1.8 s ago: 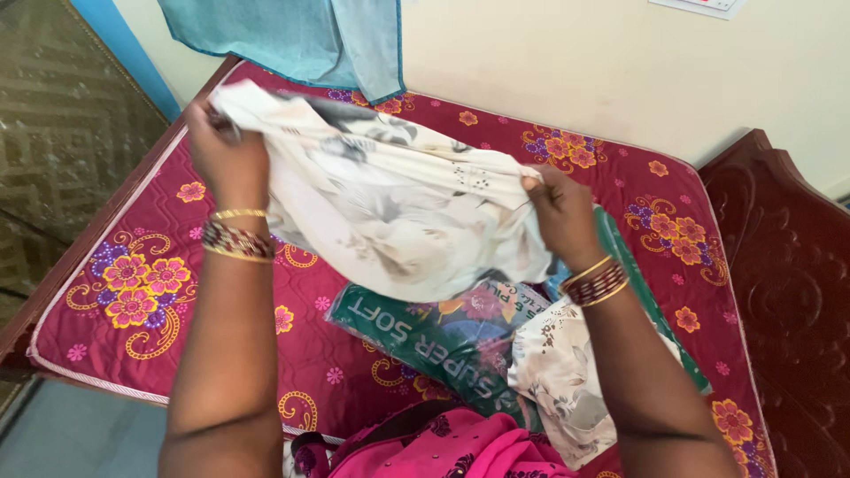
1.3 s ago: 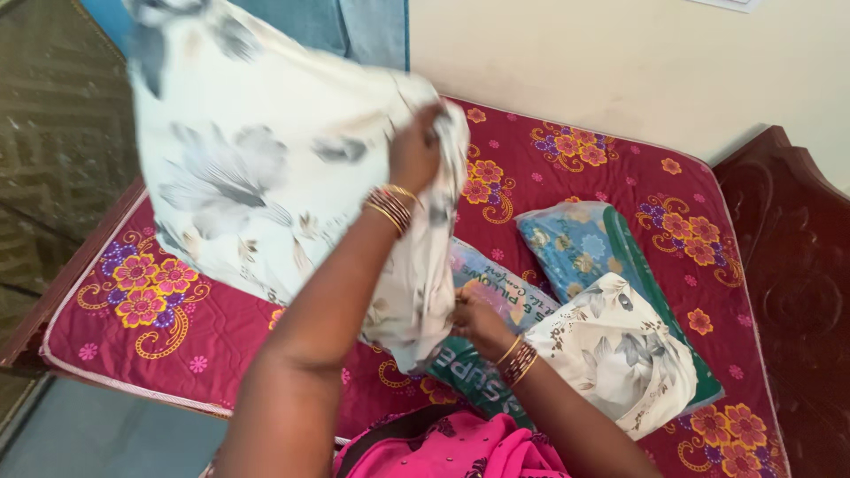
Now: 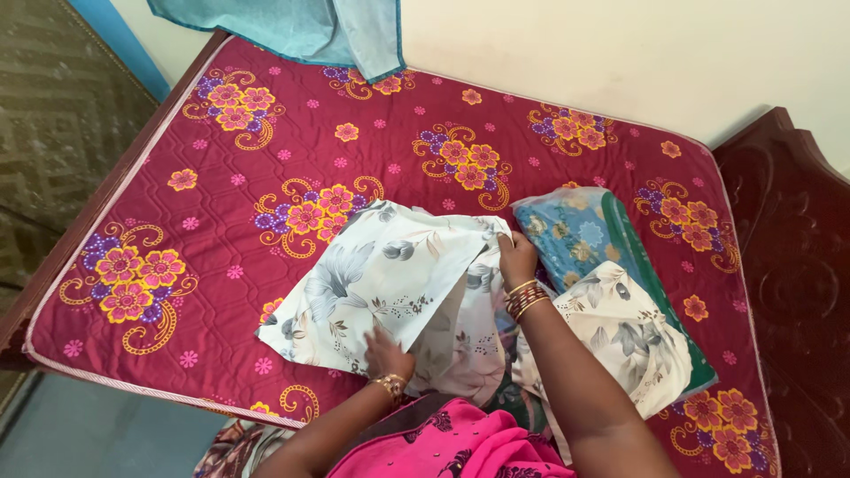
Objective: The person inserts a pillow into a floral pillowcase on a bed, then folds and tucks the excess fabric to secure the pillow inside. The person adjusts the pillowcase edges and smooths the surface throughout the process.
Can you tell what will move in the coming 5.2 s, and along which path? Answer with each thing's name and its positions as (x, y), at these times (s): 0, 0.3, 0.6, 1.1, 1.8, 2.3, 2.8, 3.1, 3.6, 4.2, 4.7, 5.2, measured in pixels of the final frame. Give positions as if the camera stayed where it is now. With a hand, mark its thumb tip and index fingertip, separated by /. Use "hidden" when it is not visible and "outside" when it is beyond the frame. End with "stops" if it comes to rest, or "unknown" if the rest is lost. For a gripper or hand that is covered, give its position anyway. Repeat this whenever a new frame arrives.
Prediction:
white floral pillowcase: (392, 295) (393, 291) (394, 261) (375, 283) (359, 238) (358, 269) (368, 288) (369, 290) (373, 288) (369, 284) (371, 282) (372, 275)
green plastic-wrapped Super Soft pillow: (505, 365) (505, 365) (505, 365) (505, 365) (505, 365) (505, 365) (505, 365) (505, 365) (527, 342) (513, 317) (509, 308) (515, 274)
left hand: (402, 349)/(375, 327) (380, 344)/(373, 345) (309, 249)/(310, 241) (364, 335)/(366, 338) (295, 264)/(287, 244) (357, 332)/(355, 335) (350, 361)/(352, 363) (375, 372)/(372, 372) (382, 363)/(378, 373) (375, 368)/(374, 361) (373, 349)/(382, 349) (371, 344)/(375, 343)
right hand: (500, 234)/(500, 238) (496, 229)/(491, 231) (493, 227)/(487, 229) (484, 256)/(497, 265) (443, 185)/(437, 186) (458, 241)/(465, 234) (491, 259)/(494, 252) (498, 317)/(505, 290) (519, 346)/(535, 308) (478, 285)/(501, 261) (488, 283)/(492, 286) (519, 272)/(526, 276)

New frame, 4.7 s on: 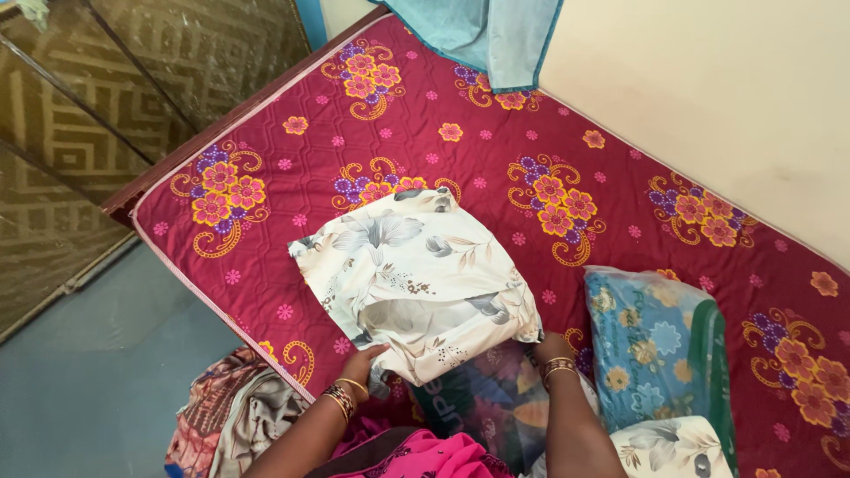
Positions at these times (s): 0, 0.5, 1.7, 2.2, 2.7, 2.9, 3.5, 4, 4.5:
white floral pillowcase: (414, 281) (418, 276) (392, 268) (396, 267) (397, 266) (401, 264) (404, 267) (412, 265) (424, 268)
green plastic-wrapped Super Soft pillow: (491, 392) (503, 364) (553, 432) (548, 435) (564, 401) (564, 380) (577, 347) (575, 362) (569, 375)
left hand: (387, 344)/(395, 348) (387, 339)/(392, 339) (416, 361)/(408, 362) (405, 346)/(402, 331) (443, 340)/(441, 332) (445, 334)/(444, 328) (465, 322)/(462, 316) (487, 306)/(479, 310) (513, 322)/(511, 320)
right hand: (529, 336)/(533, 342) (565, 342)/(572, 350) (615, 413)/(614, 432) (578, 410)/(581, 397) (529, 356)/(553, 332) (514, 337)/(543, 314) (495, 327)/(512, 312) (493, 342)/(504, 325) (500, 344)/(503, 333)

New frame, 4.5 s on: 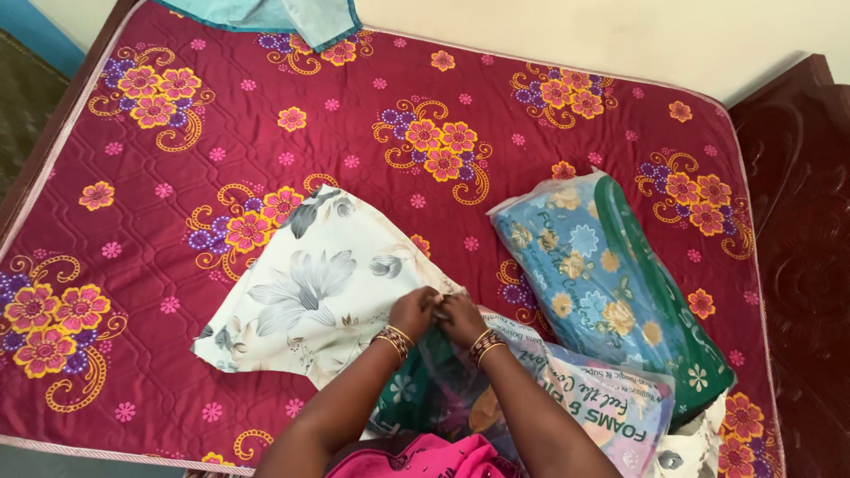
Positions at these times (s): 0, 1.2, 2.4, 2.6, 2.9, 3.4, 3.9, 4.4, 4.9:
white floral pillowcase: (325, 289) (370, 282) (428, 199) (425, 172) (434, 220) (427, 233) (425, 235) (422, 243) (426, 244)
green plastic-wrapped Super Soft pillow: (505, 396) (515, 384) (495, 323) (470, 313) (456, 334) (453, 345) (454, 349) stops
left hand: (438, 299)/(435, 297) (397, 359)/(349, 361) (405, 210)/(377, 192) (392, 193)/(358, 176) (363, 242)/(343, 220) (354, 275)/(349, 261) (374, 291)/(362, 278) (380, 310)/(373, 308) (372, 306)/(367, 303)
right hand: (436, 320)/(435, 308) (501, 284)/(505, 265) (561, 211)/(567, 207) (557, 222)/(566, 218) (535, 249)/(548, 242) (544, 256)/(533, 241) (532, 263)/(539, 249) (524, 271)/(532, 258) (525, 279)/(532, 276)

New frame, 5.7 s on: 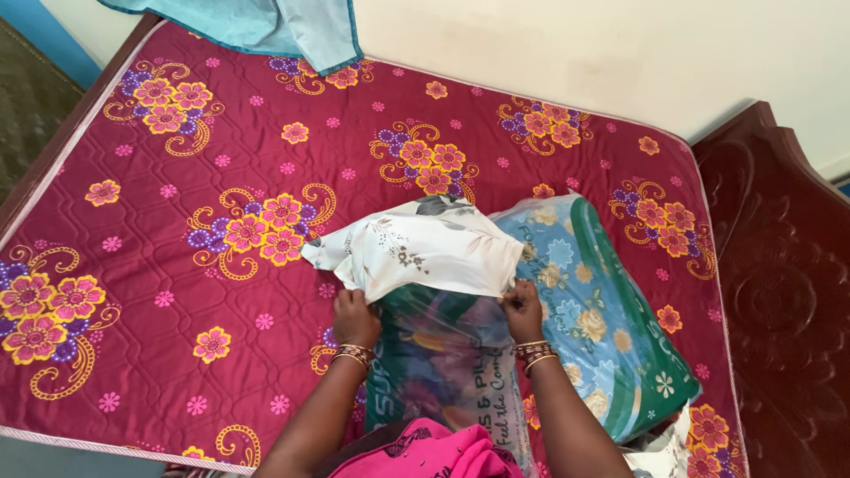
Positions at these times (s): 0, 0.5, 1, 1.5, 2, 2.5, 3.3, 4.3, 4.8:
white floral pillowcase: (418, 248) (412, 251) (415, 252) (417, 254) (420, 256) (430, 261) (433, 265) (442, 268) (448, 274)
green plastic-wrapped Super Soft pillow: (441, 349) (441, 349) (441, 349) (441, 349) (441, 349) (441, 349) (441, 349) (442, 359) (446, 367)
left hand: (371, 306)/(363, 296) (456, 296)/(461, 283) (446, 309)/(455, 299) (443, 318)/(452, 309) (444, 330)/(453, 318) (375, 301)/(372, 294) (385, 323)/(374, 302) (367, 304)/(368, 305) (384, 314)/(379, 285)
right hand: (498, 298)/(505, 295) (482, 304)/(490, 302) (484, 287)/(494, 274) (476, 297)/(489, 288) (477, 307)/(493, 293) (488, 316)/(503, 309) (496, 311)/(505, 294) (515, 323)/(510, 309) (506, 330)/(523, 311)

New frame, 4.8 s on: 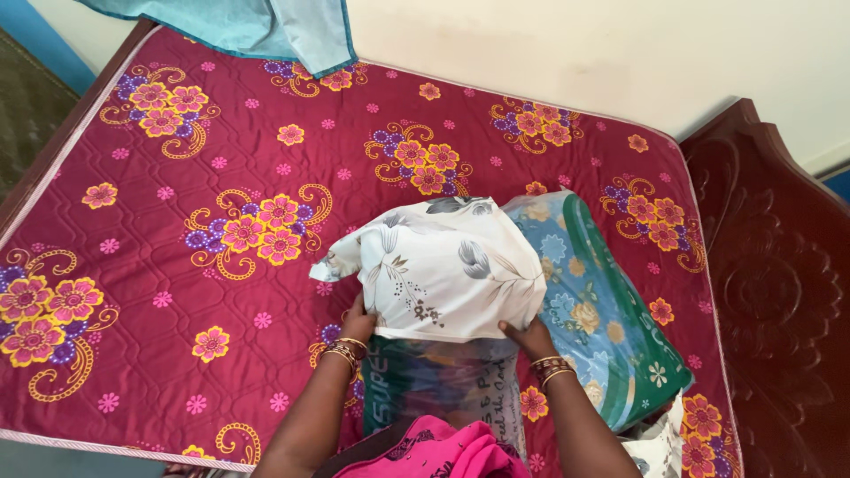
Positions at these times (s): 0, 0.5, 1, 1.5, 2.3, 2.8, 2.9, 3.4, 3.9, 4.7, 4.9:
white floral pillowcase: (441, 270) (435, 273) (435, 270) (438, 235) (389, 261) (380, 275) (380, 275) (375, 277) (372, 275) (371, 266) (369, 263)
green plastic-wrapped Super Soft pillow: (441, 358) (437, 364) (434, 361) (436, 335) (398, 369) (393, 393) (393, 393) (400, 389) (398, 390) (394, 374) (396, 367)
left hand: (379, 310)/(373, 281) (370, 322)/(372, 301) (399, 322)/(386, 295) (404, 277)/(396, 264) (324, 320)/(318, 297) (312, 350)/(325, 326) (317, 347)/(326, 330) (308, 340)/(307, 330) (302, 340)/(302, 322) (354, 340)/(304, 318) (344, 327)/(290, 316)
right hand: (500, 322)/(515, 304) (489, 332)/(503, 316) (494, 319)/(502, 310) (517, 280)/(519, 273) (493, 269)/(478, 271) (481, 271)/(476, 272) (480, 271)/(478, 278) (473, 265)/(479, 263) (471, 268)/(458, 265) (451, 289)/(451, 282) (446, 291)/(450, 277)

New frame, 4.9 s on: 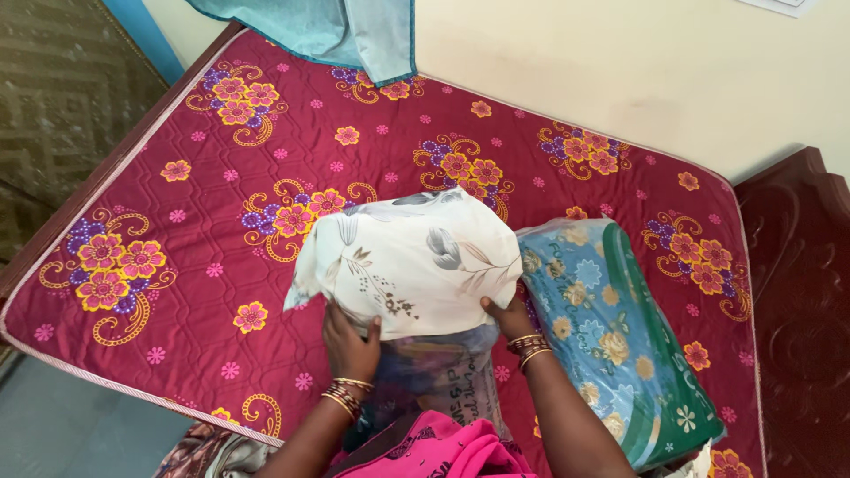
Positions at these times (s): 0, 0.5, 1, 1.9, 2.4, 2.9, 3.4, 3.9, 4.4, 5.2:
white floral pillowcase: (412, 263) (414, 259) (414, 261) (428, 267) (437, 262) (437, 271) (440, 274) (444, 276) (452, 280) (459, 280)
green plastic-wrapped Super Soft pillow: (428, 361) (414, 344) (421, 351) (421, 351) (433, 357) (426, 364) (424, 366) (428, 370) (435, 373) (451, 378)
left hand: (382, 318)/(335, 299) (457, 321)/(463, 308) (452, 332)/(450, 326) (400, 311)/(404, 302) (415, 328)/(419, 322) (367, 312)/(371, 303) (367, 292)/(371, 295) (365, 287)/(371, 291) (369, 308)/(373, 299) (395, 334)/(393, 334)
right hand: (481, 301)/(486, 289) (464, 312)/(467, 311) (470, 325)/(494, 305) (479, 341)/(475, 331) (495, 337)/(493, 325) (489, 353)/(482, 342) (491, 367)/(485, 355) (499, 367)/(496, 360) (510, 355)/(511, 350) (540, 307)/(538, 316)

